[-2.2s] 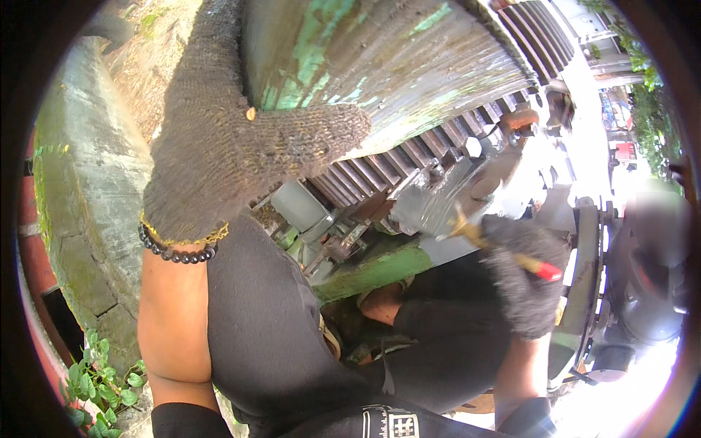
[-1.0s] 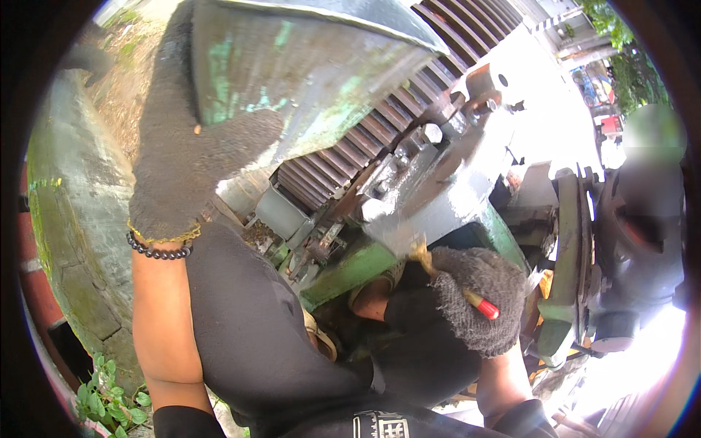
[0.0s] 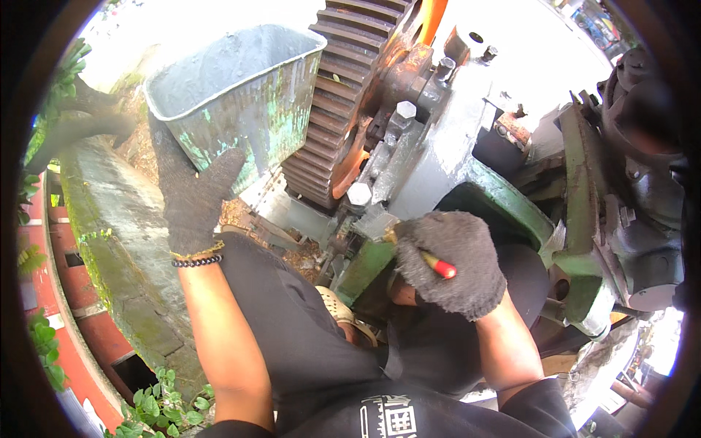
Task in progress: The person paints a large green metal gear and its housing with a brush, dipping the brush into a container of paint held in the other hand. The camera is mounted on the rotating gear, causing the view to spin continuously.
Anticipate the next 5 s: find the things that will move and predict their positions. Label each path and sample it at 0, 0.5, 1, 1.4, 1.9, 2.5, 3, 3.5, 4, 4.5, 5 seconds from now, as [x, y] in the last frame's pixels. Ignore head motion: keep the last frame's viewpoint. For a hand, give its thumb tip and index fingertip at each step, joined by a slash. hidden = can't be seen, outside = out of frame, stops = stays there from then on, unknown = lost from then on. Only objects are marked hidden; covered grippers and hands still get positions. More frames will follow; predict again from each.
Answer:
green-stained paint container: [239, 104] [226, 101] stops
paintbrush with red-tipped handle: [403, 243] [417, 203] [394, 252] [406, 235] [409, 209] [414, 210] [384, 250] [401, 242] [411, 221] [405, 214] [409, 172]
left hand: [243, 147]/[173, 100] [236, 151]/[171, 112] [231, 152]/[174, 115] [229, 152]/[178, 116] [223, 149]/[167, 115] [224, 151]/[167, 117] [240, 145]/[180, 103] [231, 145]/[180, 107] [236, 149]/[173, 110] [231, 150]/[167, 115] [232, 157]/[176, 122]
right hand: [404, 254]/[401, 234] [427, 212]/[420, 193] [399, 268]/[395, 242] [404, 253]/[402, 223] [405, 237]/[402, 203] [409, 238]/[404, 203] [405, 285]/[383, 253] [405, 284]/[390, 252] [417, 219]/[412, 200] [416, 215]/[413, 197] [405, 184]/[402, 161]

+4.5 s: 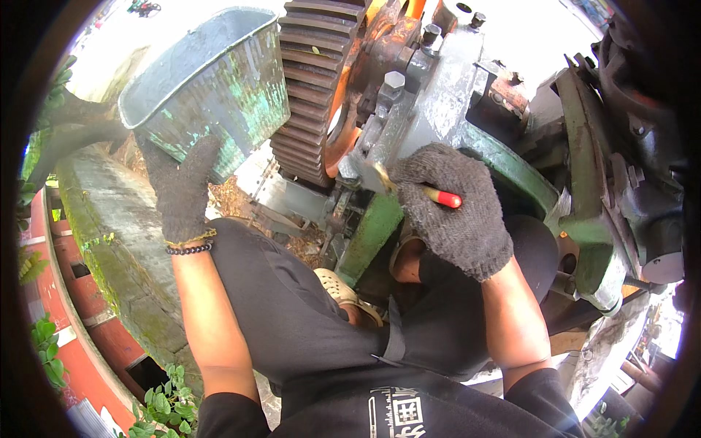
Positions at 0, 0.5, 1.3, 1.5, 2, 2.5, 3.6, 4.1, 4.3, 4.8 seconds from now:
green-stained paint container: [210, 93] [212, 92] [208, 134] [179, 156] [162, 165] [171, 151] [280, 63] [272, 67] [270, 67] [242, 71]
paintbrush with red-tipped handle: [396, 184] [398, 140] [415, 132] [424, 143] [427, 202] [420, 223] [383, 121] [382, 128] [378, 131] [348, 185]
left hand: [215, 134]/[153, 108] [217, 141]/[163, 115] [234, 170]/[205, 149] [251, 157]/[221, 134] [281, 146]/[250, 117] [309, 143]/[274, 104] [281, 148]/[208, 137] [293, 120]/[207, 105] [298, 110]/[205, 93] [301, 90]/[189, 74]
right hand: [408, 184]/[404, 166] [394, 152]/[390, 130] [421, 154]/[423, 135] [431, 165]/[430, 136] [457, 230]/[470, 179] [453, 257]/[469, 220] [388, 109]/[388, 100] [391, 116]/[390, 105] [386, 117]/[386, 107] [373, 195]/[362, 174]

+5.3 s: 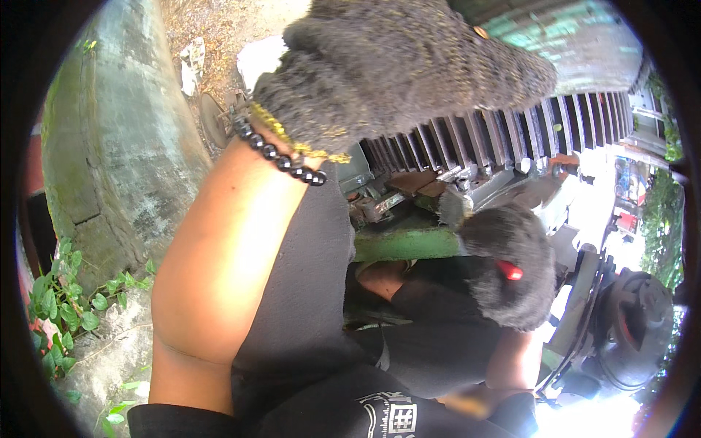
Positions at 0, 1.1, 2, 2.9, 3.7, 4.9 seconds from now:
green-stained paint container: [559, 42] [586, 29] [593, 42] [586, 67] [514, 109] outside
paintbrush with red-tipped handle: [476, 235] [491, 199] [447, 251] [441, 265] [461, 274] [435, 256]
right hand: [476, 250]/[477, 236] [511, 210]/[502, 193] [434, 280]/[422, 246] [423, 289]/[418, 260] [440, 284]/[454, 267] [416, 249]/[434, 239]

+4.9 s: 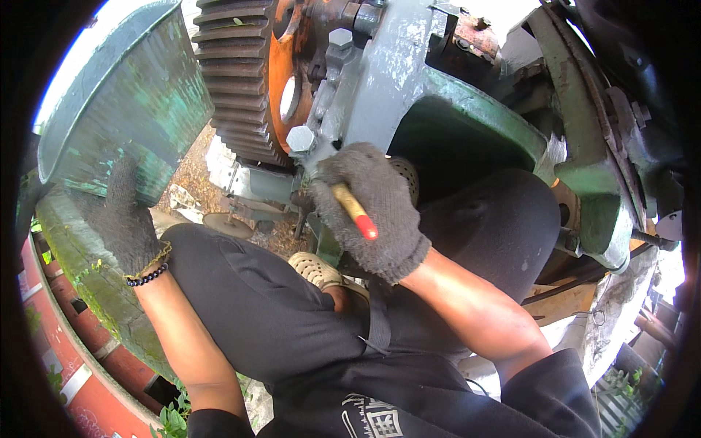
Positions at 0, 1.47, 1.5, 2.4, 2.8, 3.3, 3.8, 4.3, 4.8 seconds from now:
green-stained paint container: [129, 109] [133, 102] [132, 103] [139, 99] [135, 103] [129, 107] [134, 106] [136, 106] [134, 100]
paintbrush with red-tipped handle: [337, 188] [358, 173] [364, 166] [350, 137] [362, 145] [367, 167] [364, 170] [335, 201] [347, 198]
left hand: [123, 155]/[89, 147] [135, 153]/[89, 147] [135, 154]/[90, 147] [141, 152]/[93, 139] [135, 148]/[90, 139] [130, 161]/[86, 150] [132, 158]/[83, 150] [137, 161]/[89, 150] [138, 143]/[100, 135]
right hand: [311, 200]/[317, 179] [340, 189]/[342, 171] [347, 180]/[350, 162] [334, 143]/[333, 127] [345, 147]/[344, 132] [348, 174]/[354, 160] [343, 184]/[351, 165] [324, 218]/[325, 188] [347, 209]/[351, 192]

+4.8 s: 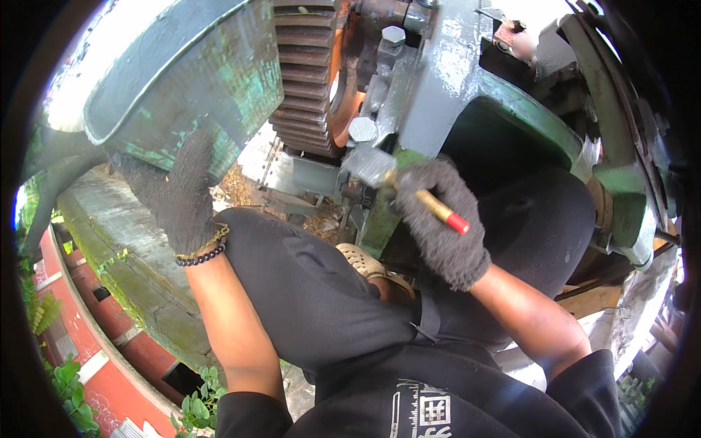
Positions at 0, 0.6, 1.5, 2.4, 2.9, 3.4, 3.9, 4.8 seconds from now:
green-stained paint container: [186, 82] [194, 106] hidden hidden hidden hidden hidden hidden
paintbrush with red-tipped handle: [405, 188] [411, 192] [357, 194] [374, 201] [413, 164] [390, 46] [401, 46] [420, 47]
right hand: [405, 198]/[408, 183] [412, 197]/[414, 176] [363, 232]/[350, 197] [373, 252]/[370, 235] [402, 172]/[405, 143] [399, 12]/[410, 21] [396, 44]/[408, 51] [399, 44]/[413, 53]

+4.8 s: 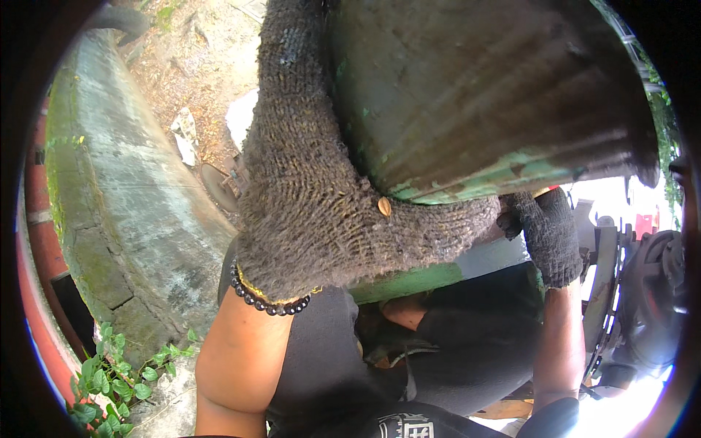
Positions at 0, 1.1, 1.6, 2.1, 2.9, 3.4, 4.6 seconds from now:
green-stained paint container: hidden hidden [447, 87] [409, 86] [431, 81] [472, 65] [466, 64]
paintbrush with red-tipped handle: [526, 197] [505, 220] [508, 197] [511, 212] [495, 237] [467, 220] [467, 210]
right hand: [518, 185]/[514, 192] [510, 207]/[509, 208] [520, 176]/[517, 184] [515, 218]/[519, 200] [495, 245]/[490, 226] [458, 238]/[464, 219] [447, 220]/[444, 200]

